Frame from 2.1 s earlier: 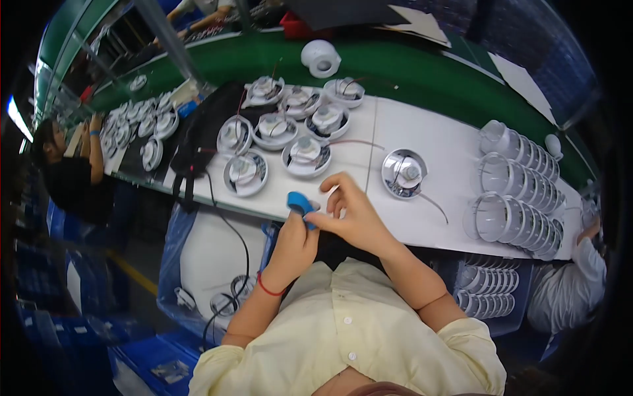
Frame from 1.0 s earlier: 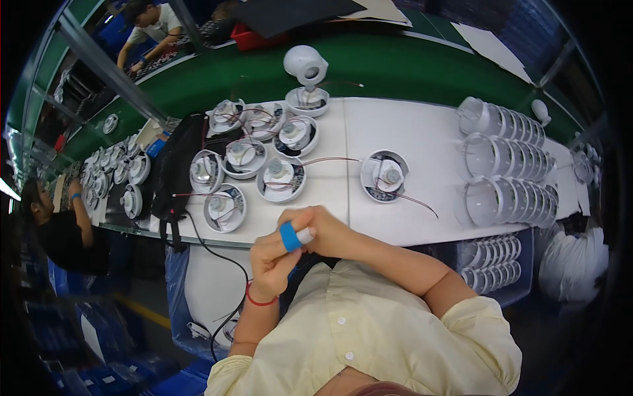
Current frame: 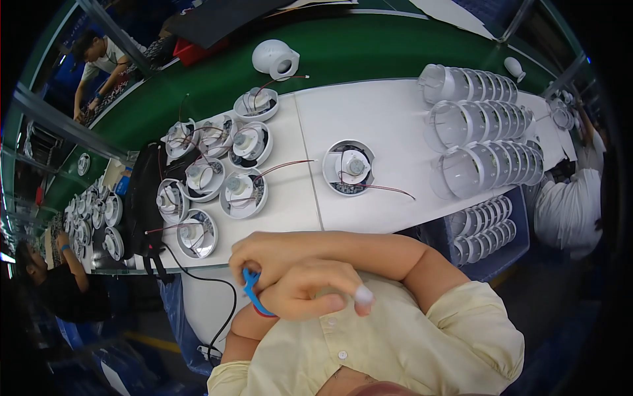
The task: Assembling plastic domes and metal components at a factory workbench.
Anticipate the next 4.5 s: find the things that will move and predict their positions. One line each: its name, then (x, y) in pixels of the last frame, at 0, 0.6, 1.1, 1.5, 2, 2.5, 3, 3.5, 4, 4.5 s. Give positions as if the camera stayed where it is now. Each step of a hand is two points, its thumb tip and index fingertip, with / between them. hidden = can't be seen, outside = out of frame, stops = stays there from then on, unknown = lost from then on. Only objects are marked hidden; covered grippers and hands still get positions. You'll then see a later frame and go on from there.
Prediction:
white lamp base with circuit board and red wire: (348, 167) (347, 169) (346, 168) (346, 167) (344, 166) (350, 158) (343, 157) (346, 154) (343, 157) (344, 168)
white plastic dome with clear ring: (459, 171) (459, 171) (459, 171) (459, 171) (459, 171) (455, 171) (412, 194) (401, 197) (396, 199) (403, 185)
left hand: (331, 302)/(359, 283) (327, 190)/(303, 165) (333, 188)/(322, 166) (332, 188)/(321, 162) (411, 197)/(418, 184) (386, 181)/(391, 173) (376, 173)/(376, 169) (381, 170)/(376, 165) (381, 175)/(378, 167) (333, 201)/(327, 194)
right hand: (261, 285)/(244, 277) (371, 193)/(374, 187) (356, 204)/(352, 191) (353, 208)/(352, 194) (338, 220)/(341, 195) (466, 171)/(472, 151) (416, 224)/(427, 166) (435, 191)/(388, 160) (419, 201)/(389, 160) (394, 204)/(406, 154)

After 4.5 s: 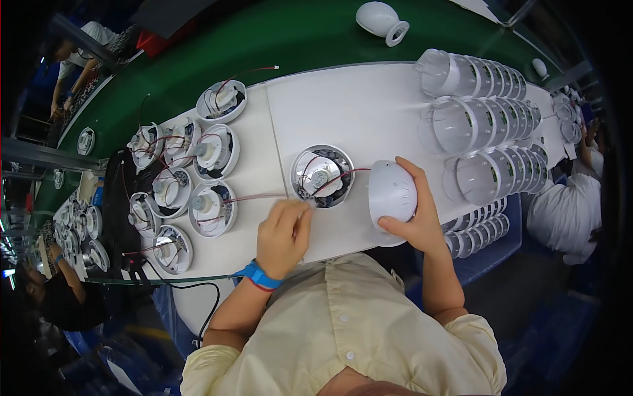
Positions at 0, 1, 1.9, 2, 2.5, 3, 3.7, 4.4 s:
white lamp base with circuit board and red wire: (322, 176) (339, 173) (319, 197) (317, 194) (312, 175) (301, 182) (290, 180) (320, 23)
white plastic dome with clear ring: (392, 197) (384, 211) (341, 204) (340, 198) (334, 179) (318, 185) (308, 182) (332, 25)
left hand: (310, 215)/(303, 208) (341, 200)/(330, 168) (302, 172)/(337, 158) (300, 165)/(338, 157) (293, 145)/(329, 140) (288, 149)/(323, 135) (287, 137)/(334, 137) (322, 165)/(318, 145)
right hand: (380, 223)/(398, 159) (361, 241)/(412, 178) (331, 234)/(370, 168) (336, 222)/(365, 159) (336, 199)/(351, 136) (337, 197)/(351, 137) (340, 169)/(347, 123) (332, 8)/(354, 10)

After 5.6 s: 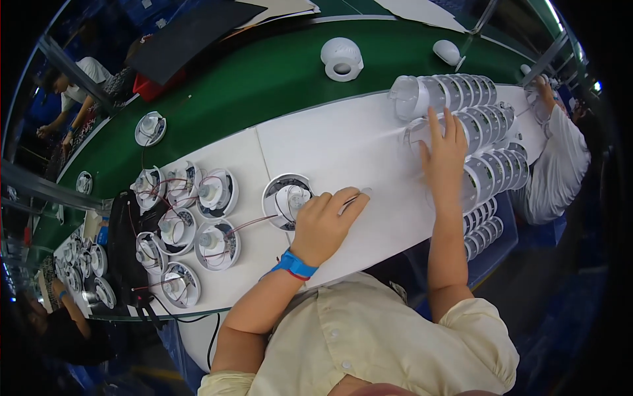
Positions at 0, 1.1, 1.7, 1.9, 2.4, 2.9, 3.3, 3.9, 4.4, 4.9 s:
white lamp base with circuit board and red wire: (289, 201) (286, 192) (285, 190) (285, 190) (285, 191) (289, 200) (291, 199) (306, 192) (303, 214) (303, 201)
white plastic dome with clear ring: (425, 142) (354, 200) (350, 215) (352, 216) (353, 222) (360, 196) (359, 197) (335, 198) (324, 213) (323, 199)
left hand: (354, 208)/(363, 196) (324, 196)/(317, 195) (328, 199)/(322, 195) (327, 199)/(322, 196) (329, 205)/(330, 205) (299, 268)/(298, 264) (284, 217)/(258, 193) (327, 218)/(298, 180) (278, 195)/(308, 173) (281, 170)/(318, 173)
right hand: (429, 137)/(433, 113) (383, 204)/(342, 165) (371, 222)/(341, 178) (372, 221)/(340, 180) (374, 227)/(340, 184) (355, 224)/(364, 163) (353, 222)/(364, 163) (325, 229)/(360, 170) (321, 247)/(346, 185) (331, 193)/(328, 164)

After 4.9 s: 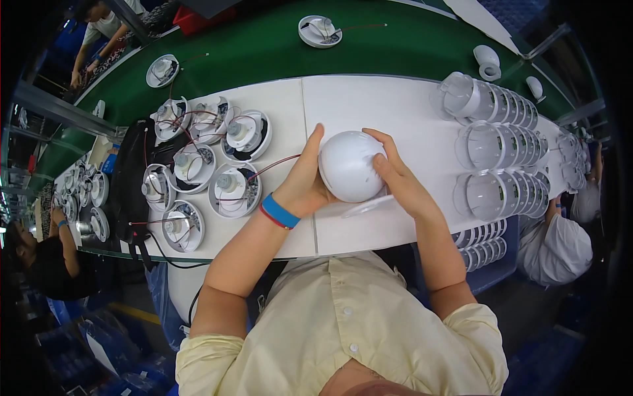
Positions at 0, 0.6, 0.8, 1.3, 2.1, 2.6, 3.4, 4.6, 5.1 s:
white lamp base with circuit board and red wire: (482, 58) (401, 50) (414, 43) (516, 70) stops
white plastic dome with clear ring: (490, 62) (411, 49) (422, 42) (524, 77) stops
white lamp base with circuit board and red wire: (335, 166) (401, 50) (414, 43) (516, 70) stops
white plastic dome with clear ring: (359, 168) (406, 50) (418, 42) (524, 76) stops
white lamp base with circuit board and red wire: (246, 136) (246, 136) (246, 136) (240, 140) (350, 162) (346, 167) (336, 164) stops
white plastic dome with clear ring: (480, 196) (480, 196) (480, 196) (480, 196) (480, 196) (479, 195) (410, 158) stops
white lamp base with circuit board and red wire: (319, 31) (319, 31) (319, 31) (319, 31) (319, 31) (319, 31) (319, 31) (241, 142) (245, 143)
white lamp base with circuit board and red wire: (162, 70) (162, 70) (162, 70) (162, 70) (162, 70) (162, 70) (162, 70) (162, 70) (280, 42)
left hand: (322, 128)/(356, 142) (353, 255)/(366, 233) (327, 252)/(337, 229) (343, 231)/(348, 226) (382, 215)/(385, 180) (397, 227)/(408, 200) (373, 177)/(375, 173) (382, 187)/(385, 180) (381, 186)/(383, 176)
right hand: (370, 164)/(369, 135) (420, 33)/(428, 42) (420, 29)/(434, 41) (259, 125)/(264, 118) (355, 137)/(346, 138) (490, 185)/(498, 175) (415, 182)/(421, 126) (281, 157)/(271, 153) (304, 44)/(302, 43)

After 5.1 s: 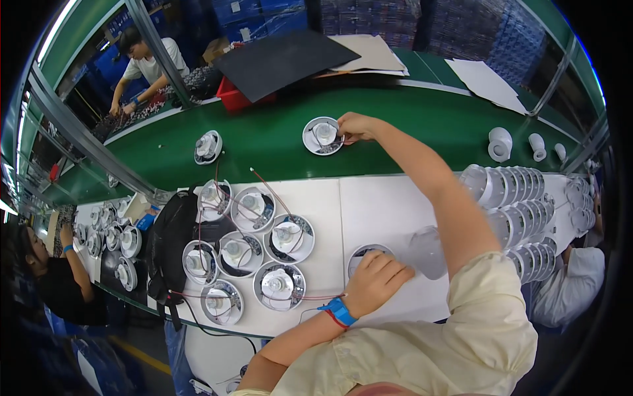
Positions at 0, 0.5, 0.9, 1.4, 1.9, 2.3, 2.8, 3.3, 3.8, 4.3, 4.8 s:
white lamp base with circuit board and red wire: (370, 262) (376, 266) (375, 265) (375, 258) (373, 256) (374, 257) (374, 258) (369, 266) (377, 263) (384, 266) (383, 246)
white plastic dome with clear ring: (428, 252) (428, 252) (434, 252) (427, 239) (417, 292) (420, 297) (418, 297) (426, 272) (428, 277) (431, 279) (439, 266)
white lamp base with circuit board and red wire: (322, 136) (322, 194) stops
left hand: (407, 279)/(410, 272) (419, 312)/(441, 290) (415, 291)/(428, 286) (404, 266)/(403, 261) (405, 267)/(400, 263) (405, 270)/(399, 267) (404, 276)/(404, 276) (358, 277)/(344, 247) (370, 283)/(366, 244) (371, 284)/(375, 244) (381, 268)/(375, 235)
right hand: (340, 134)/(338, 133) (360, 173)/(356, 162) (430, 283)/(446, 230) (440, 246)/(433, 209) (439, 304)/(413, 251) (444, 305)/(414, 252) (434, 308)/(413, 256) (415, 292)/(433, 245) (411, 295)/(441, 252) (414, 299)/(442, 252) (430, 286)/(468, 253)

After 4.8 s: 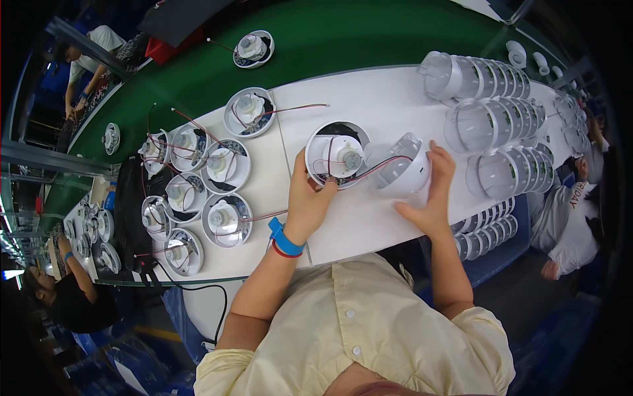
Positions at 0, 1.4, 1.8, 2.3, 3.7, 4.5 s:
white lamp base with circuit board and red wire: (337, 154) (316, 142) (321, 150) (323, 158) (317, 166) (317, 163)
white plastic dome with clear ring: (404, 168) (360, 201) (345, 148) (359, 156) (343, 165) (342, 162)
left hand: (335, 180)/(320, 143) (327, 163)/(301, 136) (345, 177)/(310, 135) (301, 149)/(319, 129) (304, 142)/(342, 136) (298, 130)/(341, 129)
right hand: (397, 195)/(439, 149) (360, 226)/(383, 145) (338, 179)/(364, 115) (358, 177)/(369, 120) (343, 179)/(340, 128) (354, 149)/(346, 120)

